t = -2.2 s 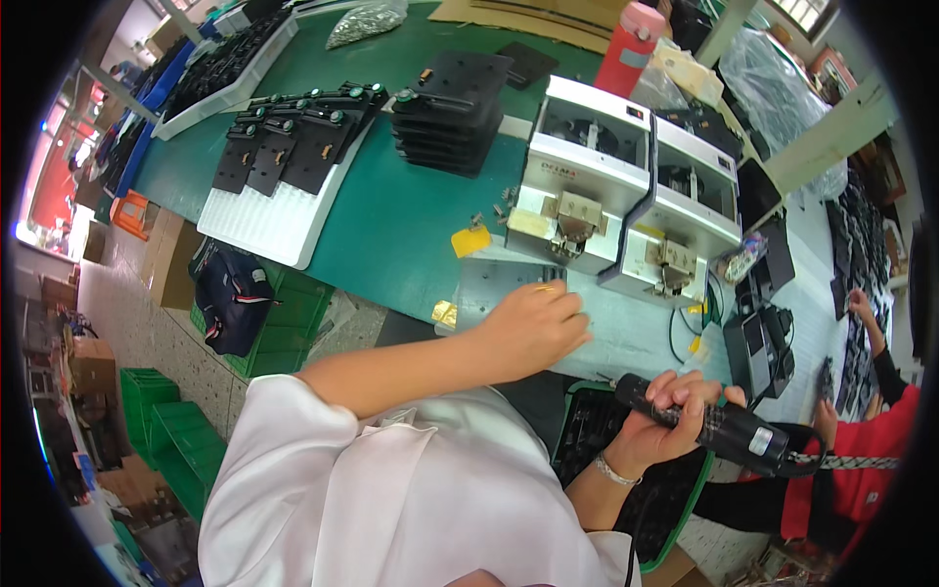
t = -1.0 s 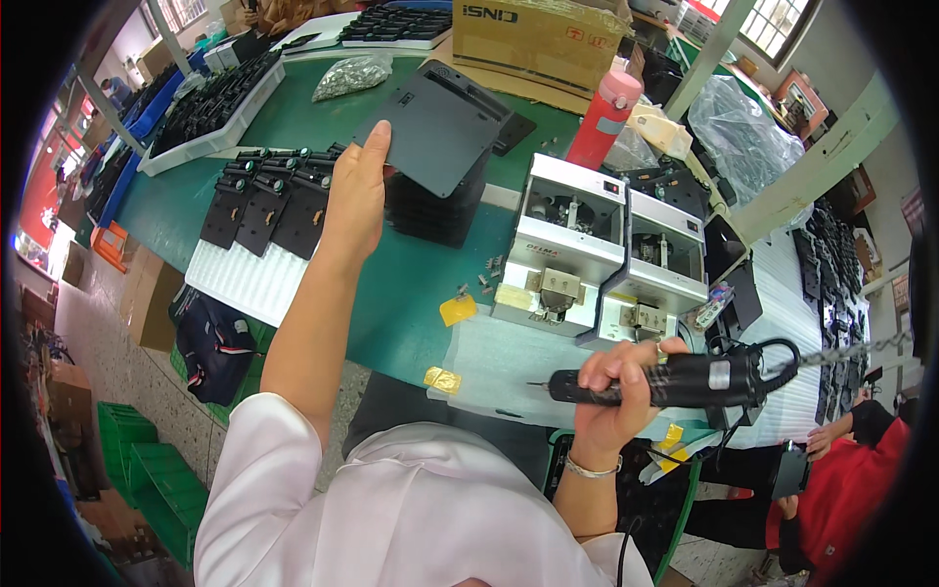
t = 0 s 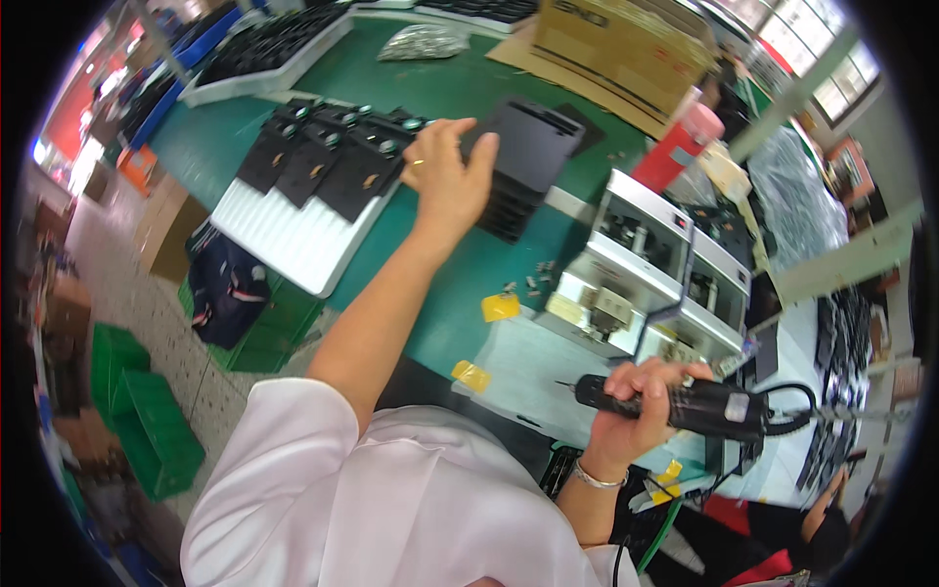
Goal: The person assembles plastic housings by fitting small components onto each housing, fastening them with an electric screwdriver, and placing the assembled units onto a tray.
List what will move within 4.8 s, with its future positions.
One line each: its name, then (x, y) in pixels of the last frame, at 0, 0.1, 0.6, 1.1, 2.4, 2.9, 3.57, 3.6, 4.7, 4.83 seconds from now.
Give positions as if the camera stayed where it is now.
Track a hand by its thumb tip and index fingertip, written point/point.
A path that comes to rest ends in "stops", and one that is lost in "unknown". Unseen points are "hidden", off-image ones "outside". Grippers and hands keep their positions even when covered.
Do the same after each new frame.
black electric screwdriver: (676, 404) (679, 412) (686, 426) (693, 427) (707, 354) (705, 351) (692, 385) (685, 394) (643, 419) (635, 421)
black plastic housing plate: (270, 154) (270, 154) (270, 154) (270, 155) (513, 372) (517, 366) stops
left hand: (492, 146)/(468, 123) (480, 158)/(444, 124) (296, 185)/(251, 151) (272, 184)/(239, 150) (467, 412)/(504, 357) (465, 407)/(500, 358) (502, 416)/(514, 407) (506, 417)/(517, 410) (523, 420)/(545, 415) (530, 414)/(546, 411)
right hand: (659, 379)/(695, 361) (665, 389)/(704, 369) (680, 401)/(710, 385) (692, 406)/(722, 383) (676, 307)/(730, 290) (667, 302)/(722, 290) (666, 346)/(713, 321) (664, 360)/(712, 334) (605, 382)/(645, 378) (595, 387)/(639, 384)

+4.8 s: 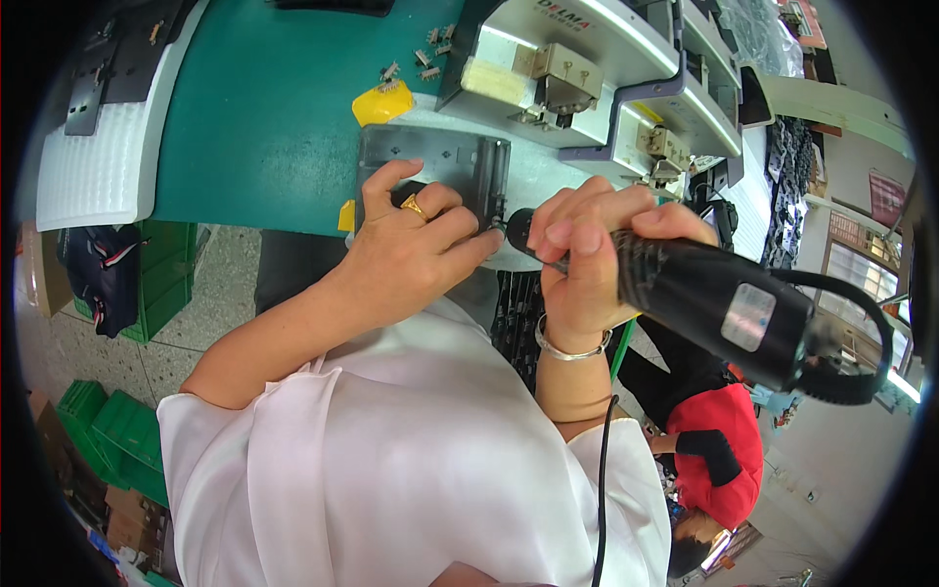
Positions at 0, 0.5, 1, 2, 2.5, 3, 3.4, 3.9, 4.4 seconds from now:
black electric screwdriver: (660, 274) (747, 231) (758, 176) (677, 313) (664, 311) (649, 319) (694, 314) (770, 289) (781, 264)
right hand: (584, 217)/(654, 208) (768, 191)/(803, 185) (734, 95)/(782, 104) (646, 283)/(702, 250) (636, 292)/(690, 259) (599, 288)/(676, 275) (672, 297)/(722, 270) (777, 240)/(804, 252) (779, 215)/(807, 228)

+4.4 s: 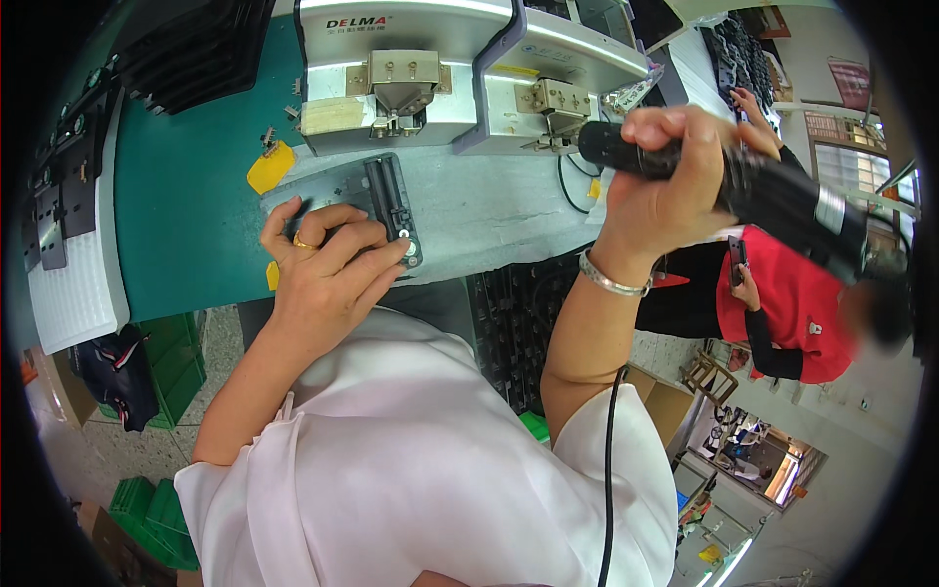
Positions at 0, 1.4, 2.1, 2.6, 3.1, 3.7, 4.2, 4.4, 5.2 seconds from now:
black electric screwdriver: (729, 176) (480, 266) (470, 300) (731, 214) (732, 161) (658, 238) (570, 254) (559, 275) (471, 308)
left hand: (391, 272)/(398, 251) (351, 294)/(353, 273) (357, 291)/(349, 272) (355, 289)/(345, 272) (355, 292)/(346, 272) (367, 288)/(346, 253) (379, 280)/(370, 263) (377, 280)/(366, 270) (357, 270)/(348, 256)
right hand: (702, 119)/(748, 122) (372, 248)/(454, 172) (370, 291)/(448, 229) (723, 156)/(766, 163) (698, 101)/(744, 101) (704, 217)/(746, 153) (614, 227)/(657, 148) (598, 247)/(651, 159) (482, 287)/(516, 132)

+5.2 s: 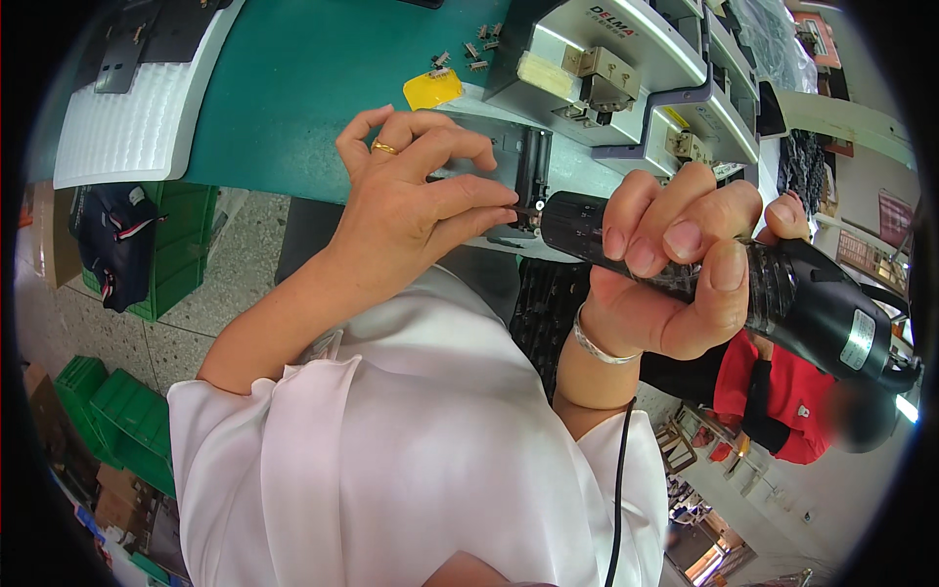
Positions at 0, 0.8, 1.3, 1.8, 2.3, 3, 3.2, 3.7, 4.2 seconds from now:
black electric screwdriver: (722, 274) (639, 239) (622, 237) (609, 280) (705, 290) (701, 283) (704, 282) (757, 430) (650, 548)
black plastic housing plate: (474, 175) (477, 175) (477, 172) (473, 177) (297, 89) outside outside stops
left hand: (494, 220)/(496, 204) (449, 245)/(452, 208) (451, 248)/(455, 210) (442, 235)/(467, 153) (337, 167)/(276, 103) unknown
right hand: (733, 263)/(792, 198) (559, 195)/(648, 150) (535, 202)/(628, 162) (526, 232)/(615, 222) (698, 262)/(731, 244) (679, 243)/(721, 226) (684, 244)/(721, 230) (656, 487)/(815, 383) (735, 563)/outside

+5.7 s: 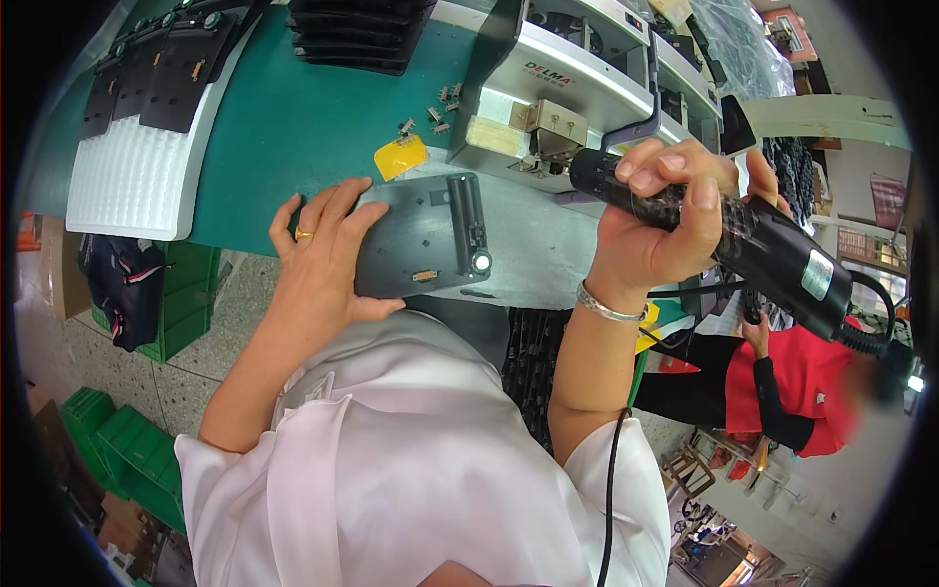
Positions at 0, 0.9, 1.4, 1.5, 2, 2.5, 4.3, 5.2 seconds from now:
black electric screwdriver: (716, 225) (712, 218) (713, 211) (713, 217) (722, 212) (721, 183) (632, 260) (663, 283)
left hand: (392, 310)/(382, 209) (201, 387)/(238, 279) (245, 569)/(243, 539) (234, 571)/(230, 544) (139, 429)/(140, 422) (438, 290)/(460, 236) (477, 277)/(474, 275) (481, 264)/(480, 248)
right hand: (709, 182)/(761, 147) (724, 181)/(766, 146) (715, 173)/(757, 138) (716, 186)/(759, 150) (711, 170)/(760, 137) (678, 126)/(724, 91) (597, 232)/(653, 171) (671, 268)/(730, 208)

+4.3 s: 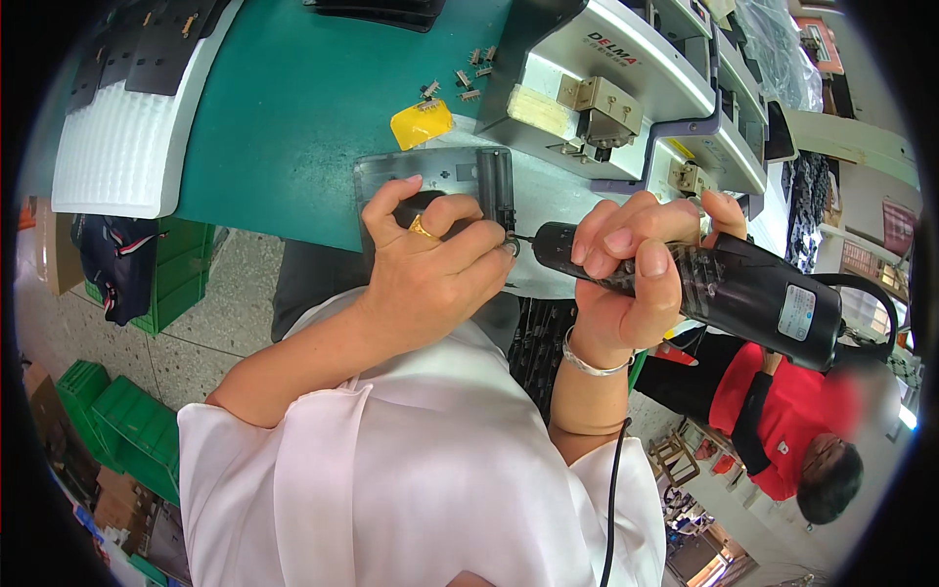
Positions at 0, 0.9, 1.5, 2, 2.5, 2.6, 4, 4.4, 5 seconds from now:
black electric screwdriver: (690, 279) (713, 306) (711, 312) (711, 322) (715, 327) (715, 327) (701, 281) (690, 274) (684, 290)
left hand: (498, 264)/(497, 263) (505, 252)/(507, 235) (501, 261)/(502, 245) (497, 261)/(518, 239) (500, 262)/(517, 237) (500, 262)/(516, 237) (476, 273)/(500, 258) (481, 273)/(505, 260) (486, 266)/(496, 258)
right hand: (661, 246)/(717, 181) (726, 294)/(788, 236) (718, 304)/(788, 237) (722, 318)/(793, 245) (731, 325)/(799, 251) (731, 326)/(799, 250) (671, 253)/(729, 182) (648, 242)/(715, 166) (604, 245)/(692, 221)

